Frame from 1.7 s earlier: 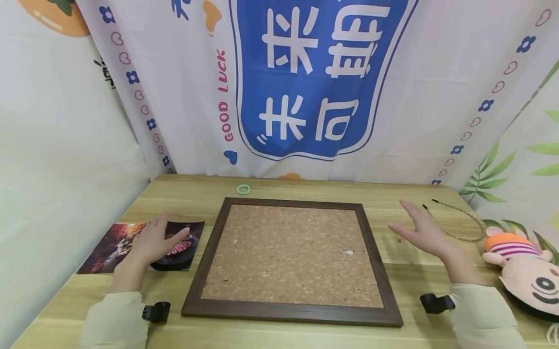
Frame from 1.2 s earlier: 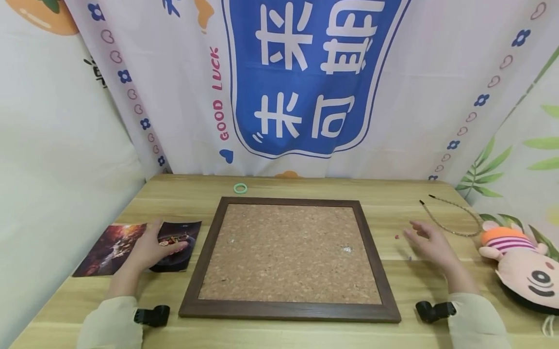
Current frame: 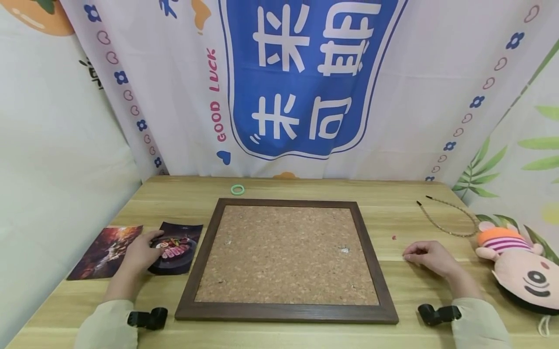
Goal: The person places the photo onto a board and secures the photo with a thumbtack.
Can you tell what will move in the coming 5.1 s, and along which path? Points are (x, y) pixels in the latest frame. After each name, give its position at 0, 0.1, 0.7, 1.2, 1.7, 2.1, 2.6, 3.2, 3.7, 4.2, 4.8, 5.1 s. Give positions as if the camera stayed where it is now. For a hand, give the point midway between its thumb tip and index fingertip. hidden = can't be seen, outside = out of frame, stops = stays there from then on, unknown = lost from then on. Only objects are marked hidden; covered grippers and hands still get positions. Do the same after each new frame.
photo of a plate of food: (176, 249) (174, 249) (169, 231) (203, 214) (255, 207) (292, 211) (324, 224) (333, 230) stops
white thumbtack: (404, 256) (405, 253) (406, 238) (385, 221) (363, 205) (349, 191) (341, 191) (341, 199) (337, 207) stops
left hand: (156, 240) (153, 240) (145, 225) (179, 209) (231, 203) (267, 207) (300, 217) (311, 222) (312, 223) (311, 221) (315, 226) unknown
right hand: (395, 254) (396, 252) (397, 234) (377, 218) (353, 203) (340, 190) (333, 189) (332, 197) (327, 203) (327, 206) stops

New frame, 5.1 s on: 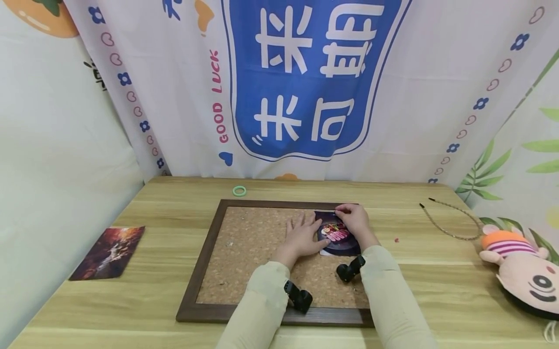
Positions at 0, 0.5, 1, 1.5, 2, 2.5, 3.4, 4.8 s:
right hand: (328, 211) (327, 212) (328, 213) (328, 211) (328, 213) (328, 213) (354, 181) (390, 235)

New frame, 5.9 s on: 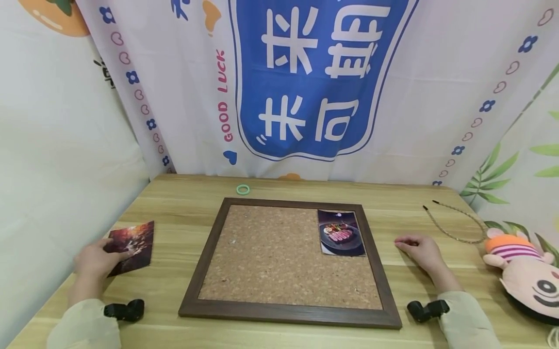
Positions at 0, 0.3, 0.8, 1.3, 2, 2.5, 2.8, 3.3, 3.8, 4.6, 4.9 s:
photo of a red forest stream: (129, 248) (134, 249) (146, 238) (158, 227) (208, 205) (236, 211) (244, 220) (246, 227) stops
pink thumbtack: (397, 242) (397, 241) (401, 237) (396, 224) (352, 197) (311, 193) (296, 199) (285, 207) (286, 210) (271, 222) (262, 229)
right hand: (387, 240) (389, 238) (392, 234) (389, 221) (345, 198) (303, 192) (288, 197) (279, 204) (278, 209) (263, 224) (255, 229)

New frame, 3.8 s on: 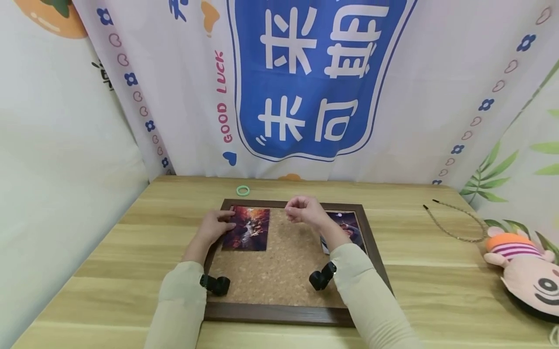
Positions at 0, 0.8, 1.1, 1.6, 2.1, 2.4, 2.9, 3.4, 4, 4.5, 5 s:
pink thumbtack: (286, 210) (272, 223) (262, 230) (262, 229) (264, 229) (264, 230) (255, 214) (254, 206) stops
left hand: (228, 217) (226, 219) (226, 219) (227, 220) (228, 221) (235, 220) (241, 227) unknown
right hand: (278, 209) (263, 225) (255, 230) (256, 229) (257, 229) (256, 229) (249, 217) (246, 206) stops

